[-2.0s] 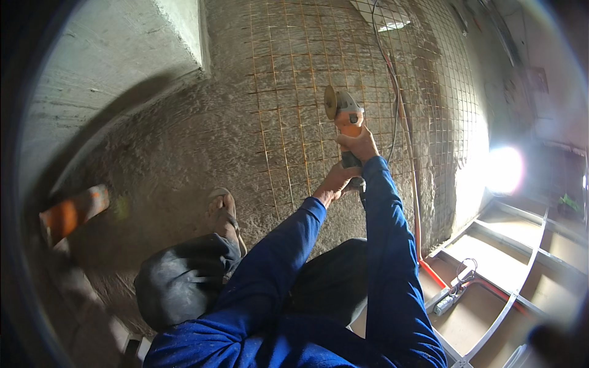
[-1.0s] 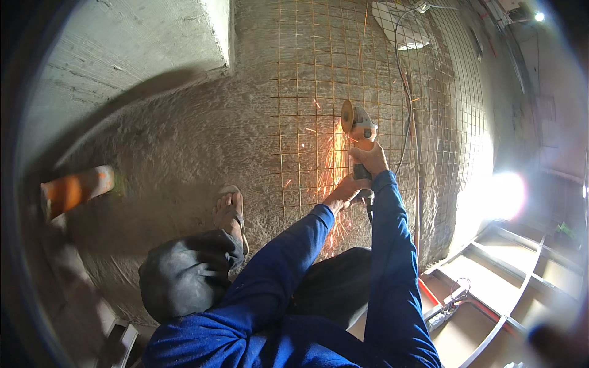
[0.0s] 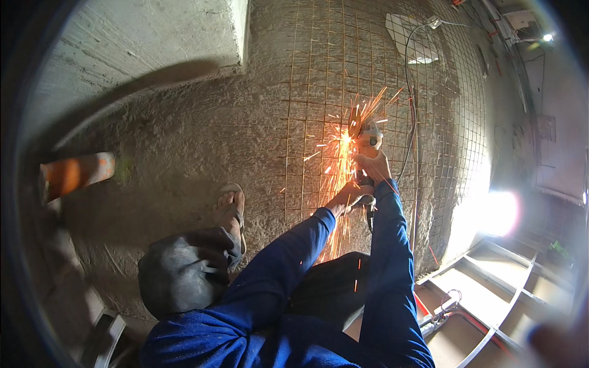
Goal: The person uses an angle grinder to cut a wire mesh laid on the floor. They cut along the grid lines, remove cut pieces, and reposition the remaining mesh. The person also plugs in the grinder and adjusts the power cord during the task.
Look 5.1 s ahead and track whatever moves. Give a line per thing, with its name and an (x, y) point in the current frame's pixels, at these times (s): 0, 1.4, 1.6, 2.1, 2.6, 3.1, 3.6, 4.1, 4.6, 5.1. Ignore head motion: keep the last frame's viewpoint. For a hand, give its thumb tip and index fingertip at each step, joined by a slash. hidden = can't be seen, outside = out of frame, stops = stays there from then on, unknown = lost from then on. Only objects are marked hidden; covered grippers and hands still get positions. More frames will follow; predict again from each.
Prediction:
orange and grey angle grinder: (367, 150) (367, 149) (367, 151) (367, 151) (368, 151) (371, 164) (368, 167) stops
left hand: (374, 192)/(374, 189) (376, 191)/(376, 190) (376, 193)/(376, 190) (376, 193)/(377, 190) (377, 193)/(377, 190) (380, 208)/(381, 202) (379, 208)/(378, 203) stops
right hand: (355, 156)/(364, 150) (355, 156)/(363, 151) (356, 159)/(367, 153) (357, 160)/(366, 154) (357, 160)/(365, 153) (361, 173)/(369, 166) (357, 176)/(365, 168) stops

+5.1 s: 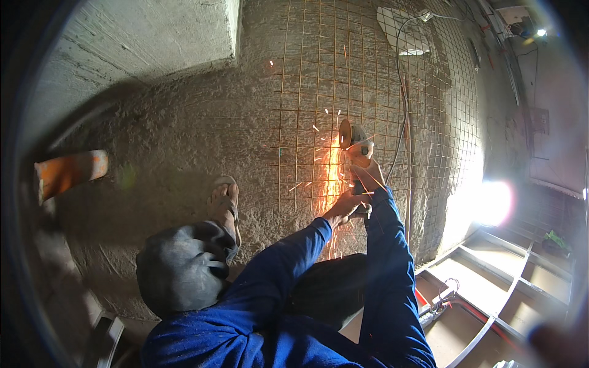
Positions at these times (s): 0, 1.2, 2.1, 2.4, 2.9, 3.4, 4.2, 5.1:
orange and grey angle grinder: (359, 157) (360, 156) (359, 155) (362, 160) (362, 171) stops
left hand: (370, 198)/(370, 195) (370, 197)/(369, 194) (370, 198)/(369, 196) (372, 204)/(371, 199) (371, 215)/(371, 209) stops
right hand: (348, 166)/(358, 163) (348, 165)/(360, 161) (349, 165)/(353, 156) (350, 170)/(361, 164) (351, 182)/(358, 174) stops

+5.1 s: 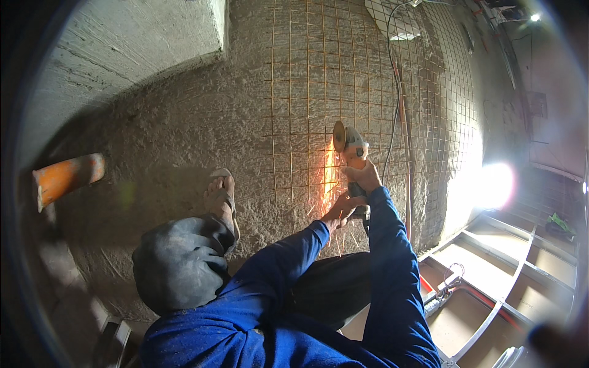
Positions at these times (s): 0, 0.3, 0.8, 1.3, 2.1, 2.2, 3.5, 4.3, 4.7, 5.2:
orange and grey angle grinder: (355, 157) (354, 156) (355, 155) (354, 155) (354, 162) (354, 161) (357, 169) (353, 170) stops
left hand: (368, 199)/(367, 195) (368, 198)/(367, 194) (369, 196)/(367, 194) (367, 196)/(367, 193) (367, 202)/(367, 198) (368, 202)/(368, 198) (370, 212)/(370, 206) (367, 212)/(366, 208) stops
right hand: (344, 170)/(352, 162) (343, 168)/(353, 160) (342, 168)/(354, 161) (345, 167)/(352, 161) (344, 172)/(352, 166) (344, 171)/(352, 165) (346, 182)/(356, 170) (342, 184)/(352, 176) stops

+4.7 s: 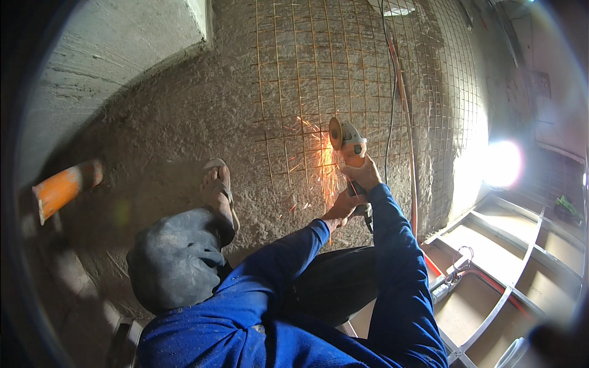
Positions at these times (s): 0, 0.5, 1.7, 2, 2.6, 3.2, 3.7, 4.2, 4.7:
orange and grey angle grinder: (352, 155) (353, 156) (353, 156) (353, 154) (360, 152) (404, 151) (400, 151) (401, 167) (409, 176)
rusty wire mesh sheet: (328, 63) (328, 63) (328, 63) (328, 63) (328, 63) (334, 54) (327, 44) (325, 41) (322, 41)
left hand: (368, 198)/(367, 193) (369, 198)/(368, 194) (369, 198)/(368, 194) (367, 196)/(367, 194) (373, 196)/(373, 190) (321, 154)/(312, 151) (256, 139)/(254, 140) (265, 158)/(272, 164) (271, 157)/(278, 161)
right hand: (342, 169)/(353, 160) (343, 169)/(352, 159) (344, 169)/(354, 161) (344, 166)/(353, 158) (347, 164)/(358, 153) (388, 161)/(393, 155) (388, 162)/(393, 152) (387, 175)/(394, 166) (393, 182)/(397, 179)

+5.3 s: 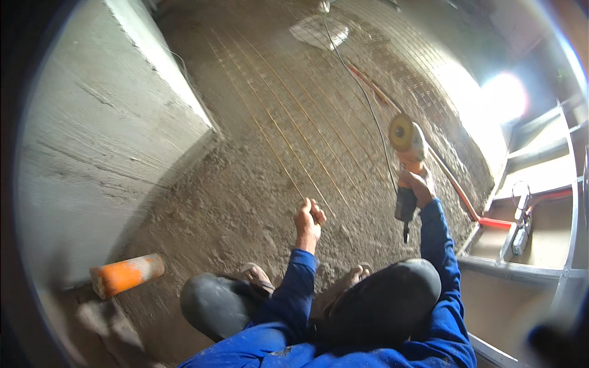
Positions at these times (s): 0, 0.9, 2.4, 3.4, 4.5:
orange and grey angle grinder: (410, 161) (382, 177) (377, 183) (377, 183) (381, 181)
rusty wire mesh sheet: (296, 99) (314, 122) (317, 139) (311, 132) (315, 122)
right hand: (401, 173)/(404, 164) (376, 190)/(381, 176) (370, 195)/(375, 181) (371, 195)/(376, 180) (375, 195)/(379, 181)

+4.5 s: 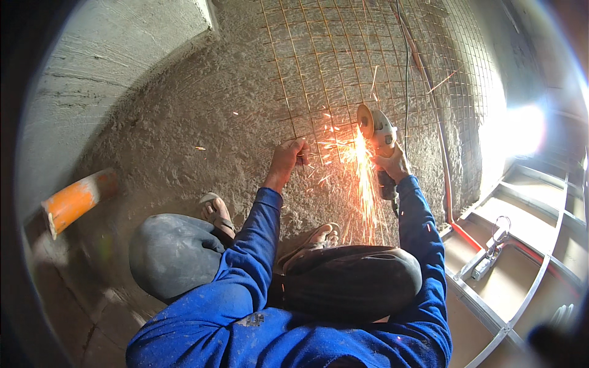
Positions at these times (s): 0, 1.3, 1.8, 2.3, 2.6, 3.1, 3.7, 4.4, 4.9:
orange and grey angle grinder: (384, 145) (386, 145) (394, 149) (388, 161) stops
left hand: (300, 138)/(306, 146) (303, 138)/(308, 148) (301, 136)/(305, 143) (303, 134)/(307, 135) stops
right hand: (372, 158)/(380, 143) (377, 157)/(382, 142) (382, 163)/(391, 148) (378, 175)/(385, 160) stops

